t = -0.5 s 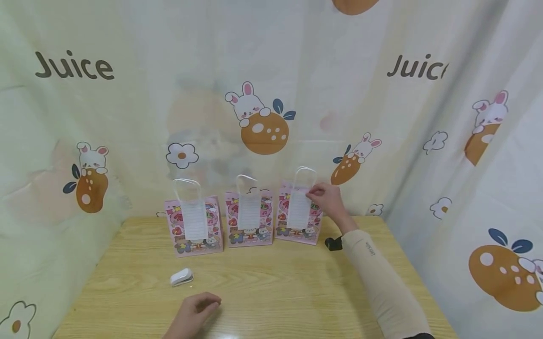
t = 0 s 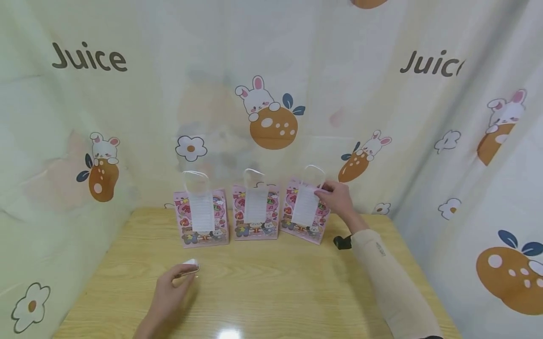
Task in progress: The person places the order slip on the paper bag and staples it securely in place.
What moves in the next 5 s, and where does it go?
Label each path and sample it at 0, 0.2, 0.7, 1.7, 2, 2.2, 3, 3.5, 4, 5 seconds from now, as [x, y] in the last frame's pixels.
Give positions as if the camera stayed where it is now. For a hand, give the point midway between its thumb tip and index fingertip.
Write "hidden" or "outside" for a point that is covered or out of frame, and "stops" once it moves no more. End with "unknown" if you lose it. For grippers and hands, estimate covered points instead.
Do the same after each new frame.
pink patterned paper bag with white order slip: [305, 211] [306, 214] [307, 225] [265, 251] [258, 253] [255, 254] stops
small white stapler: [188, 266] [188, 267] [188, 268] [188, 267] [188, 266] [188, 266] [188, 252] [194, 240] [215, 232] [251, 222]
left hand: [207, 268] [199, 263] [194, 264] [202, 260] [206, 261] [207, 261] [203, 248] [209, 236] [231, 228] [266, 221]
right hand: [323, 191] [323, 195] [324, 206] [284, 229] [277, 231] [273, 231] [270, 229] stops

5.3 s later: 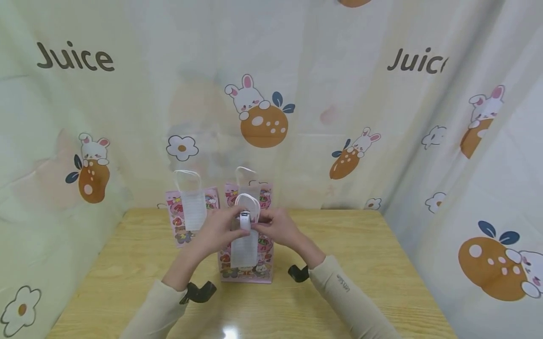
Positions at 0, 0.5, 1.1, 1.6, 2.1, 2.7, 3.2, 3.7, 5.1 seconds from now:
pink patterned paper bag with white order slip: [246, 252] [246, 253] [246, 255] [246, 256] [247, 252] [265, 250] [287, 235] [301, 222] [299, 204]
small white stapler: [245, 220] [245, 223] [246, 224] [247, 223] [226, 225] [202, 237] [198, 252] [195, 263] [193, 272]
left hand: [259, 220] [260, 226] [260, 226] [261, 224] [241, 224] [218, 232] [220, 251] [215, 261] [212, 269]
right hand: [261, 223] [259, 228] [257, 230] [259, 230] [263, 231] [277, 225] [301, 212] [315, 198] [313, 182]

